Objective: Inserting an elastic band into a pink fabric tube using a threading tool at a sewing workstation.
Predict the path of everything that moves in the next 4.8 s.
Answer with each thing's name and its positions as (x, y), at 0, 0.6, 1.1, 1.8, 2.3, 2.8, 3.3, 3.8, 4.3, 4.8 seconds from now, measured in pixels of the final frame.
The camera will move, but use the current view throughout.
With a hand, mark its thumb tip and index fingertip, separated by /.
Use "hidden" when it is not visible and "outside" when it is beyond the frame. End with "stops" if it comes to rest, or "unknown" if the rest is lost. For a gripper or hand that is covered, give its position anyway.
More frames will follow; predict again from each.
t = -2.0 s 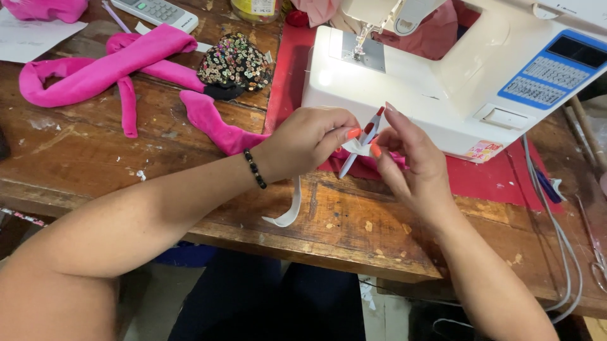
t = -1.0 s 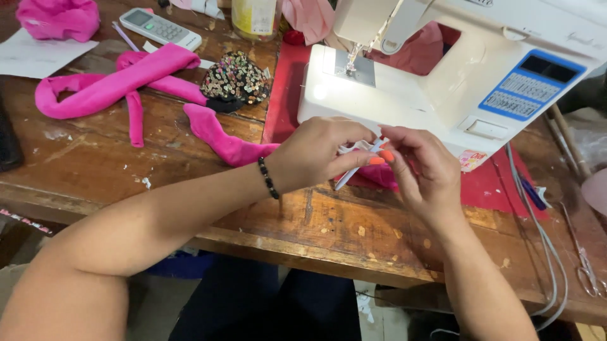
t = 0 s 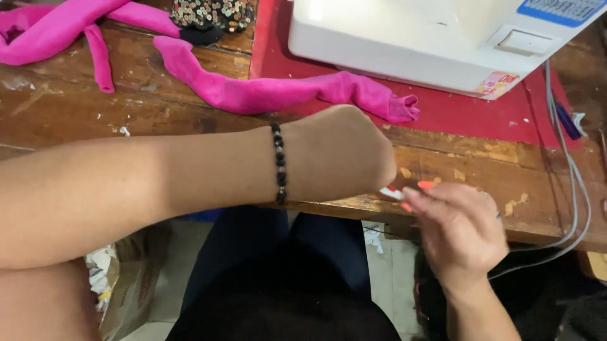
white elastic band: (391, 193) (343, 205) (317, 254) (294, 248) (299, 258) (295, 251) (294, 257) (293, 255) (296, 261) (292, 258)
white and red pen (threading tool): (398, 194) hidden hidden hidden hidden hidden (288, 239) stops
left hand: (359, 158)/(345, 176) (343, 188)/(330, 190) (306, 250)/(301, 245) (294, 242)/(296, 247) (303, 267)/(304, 262) (299, 255)/(299, 258) (291, 254)/(292, 255) (285, 261)/(299, 262) (300, 255)/(301, 249) (295, 254)/(293, 249)
right hand: (404, 196)/(412, 194) (350, 212)/(353, 208) (326, 263)/(331, 268) (304, 257)/(299, 254) (303, 250)/(305, 244) (299, 263)/(299, 255) (298, 264)/(303, 262) (298, 263)/(300, 259) (298, 262)/(305, 259) (298, 263)/(299, 259)

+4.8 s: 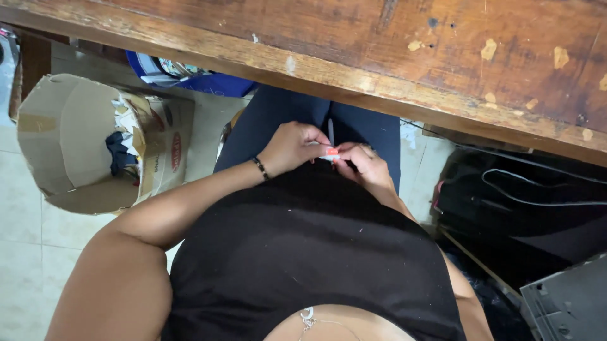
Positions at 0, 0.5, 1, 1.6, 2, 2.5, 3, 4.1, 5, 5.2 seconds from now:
white elastic band: (329, 157) (321, 152) (334, 154) (323, 147) (361, 168) (335, 195) (379, 119) (393, 174) hidden hidden
white and red pen (threading tool): (331, 134) (326, 139) (330, 145) (334, 152) (339, 169) (349, 200) (378, 133) (504, 246) outside outside
left hand: (332, 153)/(330, 147) (326, 158)/(330, 150) (331, 152)/(336, 151) (301, 148)/(306, 146) (340, 179)/(330, 172) (310, 207)/(286, 204) (357, 139)/(357, 148) (398, 216)/(389, 216) outside outside
right hand: (335, 164)/(336, 160) (334, 158)/(337, 155) (339, 157)/(338, 148) (375, 141)/(368, 143) (375, 157)/(366, 159) (423, 174)/(419, 179) (355, 151)/(355, 143) (515, 267)/(512, 245) outside outside

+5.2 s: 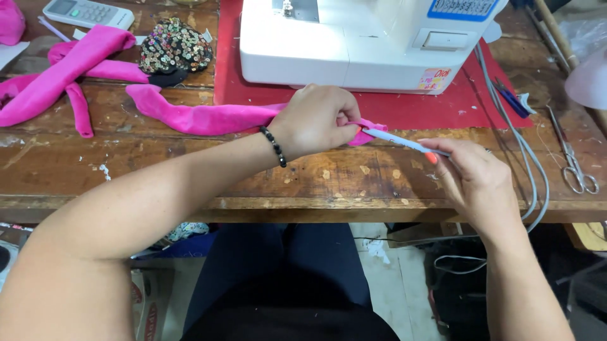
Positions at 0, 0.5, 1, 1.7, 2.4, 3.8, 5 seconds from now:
pink velvet fabric tube: (247, 117) (266, 129) (262, 123) (264, 122) (337, 135) (362, 121) (378, 123)
white elastic band: hidden (419, 212) (408, 167) (377, 163) (367, 159) (395, 168) (385, 157)
left hand: (358, 124)/(353, 135) (397, 134)/(394, 134) (400, 107)/(395, 105) (396, 102)/(397, 101) (363, 120)/(363, 125) (334, 120)/(323, 142) (353, 143)/(344, 158)
right hand: (433, 158)/(428, 143) (397, 140)/(412, 126) (392, 117)/(403, 109) (363, 122)/(368, 118) (359, 133)/(381, 116) (391, 124)/(424, 100) (352, 150)/(408, 104)

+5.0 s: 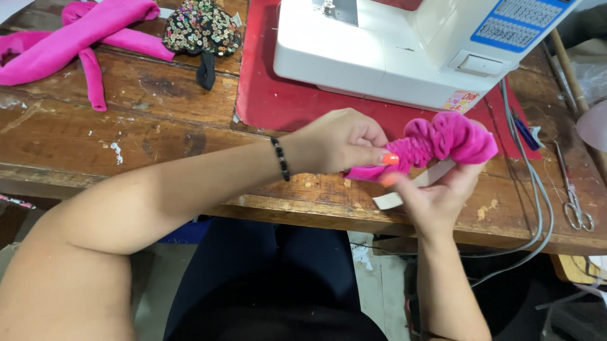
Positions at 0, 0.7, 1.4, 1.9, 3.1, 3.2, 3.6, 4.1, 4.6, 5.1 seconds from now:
pink velvet fabric tube: (425, 142) (445, 149) (385, 159) (365, 160) (361, 157) (363, 169) (364, 162) (373, 184) (363, 177) (356, 191)
white elastic band: (427, 177) (440, 184) (415, 200) hidden (418, 182) (408, 183) (418, 192) (406, 210) (427, 237) (399, 221)
left hand: (393, 158)/(379, 171) (382, 164)/(367, 165) (322, 157)/(308, 165) (286, 153)/(283, 155) (304, 107)/(330, 118) (314, 115)/(349, 131) (308, 115)/(325, 114) (317, 138)/(333, 131) (297, 113)/(308, 117) (316, 123)/(339, 136)
right hand: (392, 165)/(459, 127) (409, 168)/(468, 145) (437, 169)/(422, 176) (431, 176)/(431, 173) (394, 186)/(395, 172) (383, 188)/(387, 149) (398, 192)/(394, 188) (387, 214)/(371, 211) (402, 240)/(392, 233) (370, 224)/(370, 226)

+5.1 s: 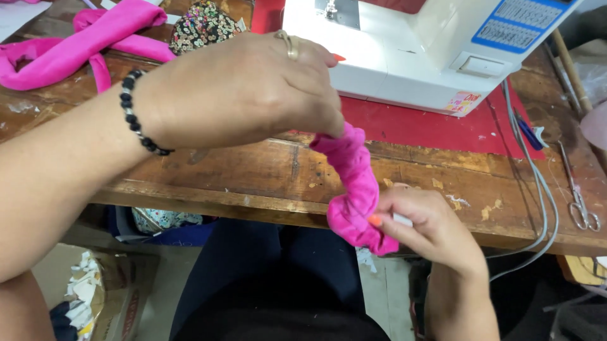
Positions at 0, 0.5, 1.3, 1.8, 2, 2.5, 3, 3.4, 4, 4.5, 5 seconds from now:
pink velvet fabric tube: (360, 189) (376, 191) (366, 196) (356, 189) (347, 196) (374, 192) (408, 205) (374, 196) (373, 188) (366, 194) (362, 175)
white elastic band: (402, 220) (407, 205) (414, 225) (401, 210) (406, 208) (417, 202) hidden hidden hidden hidden hidden
left hand: (321, 123)/(344, 135) (336, 126)/(351, 138) (319, 126)/(344, 137) (327, 132)/(348, 147) (308, 120)/(340, 135) (344, 134)/(360, 145) (345, 128)/(364, 140) (322, 129)/(343, 139) (332, 123)/(364, 138) (359, 138)/(368, 148) (400, 143)/(424, 76)
right hand: (374, 223)/(373, 226) (380, 214)/(366, 211) (387, 223)/(378, 226) (370, 194)/(375, 188) (366, 211)/(370, 205) (392, 196)/(378, 200) (372, 206)/(366, 130) (399, 221)/(386, 221) (387, 216)/(393, 187) (388, 202)/(387, 191) (390, 145)/(391, 136)

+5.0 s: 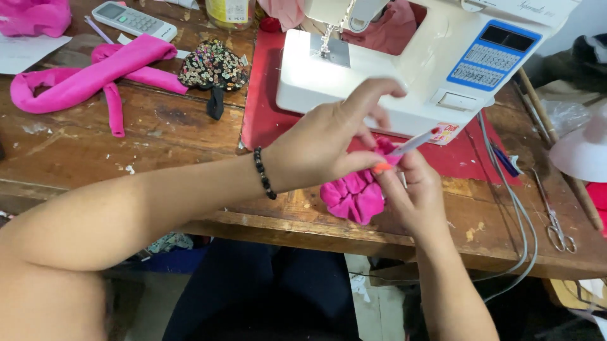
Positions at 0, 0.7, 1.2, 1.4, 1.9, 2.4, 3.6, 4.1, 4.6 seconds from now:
pink velvet fabric tube: (353, 194) (353, 201) (375, 189) (358, 182) (345, 179) (351, 176) (349, 180) (352, 162) (332, 100)
white elastic band: hidden (403, 189) (413, 201) (339, 261) hidden hidden (330, 248) (452, 207) (373, 70)
white and red pen (threading tool): (414, 143) (401, 171) (455, 188) (459, 195) (431, 168) (430, 161) (432, 173) (425, 132) (395, 63)
left hand: (386, 166)/(404, 109) (358, 192)/(358, 178) (366, 193)/(361, 186) (368, 196)/(379, 178) (356, 170)/(365, 168) (362, 173)/(365, 160) (362, 177)/(367, 164) (347, 153)/(357, 138) (322, 104)/(327, 82)
right hand: (377, 168)/(379, 161) (374, 179)/(375, 166) (437, 185)/(424, 175) (439, 187)/(425, 181) (390, 226)/(403, 221) (331, 242)/(327, 241) (334, 234)/(329, 234) (474, 214)/(471, 206) (381, 71)/(375, 57)

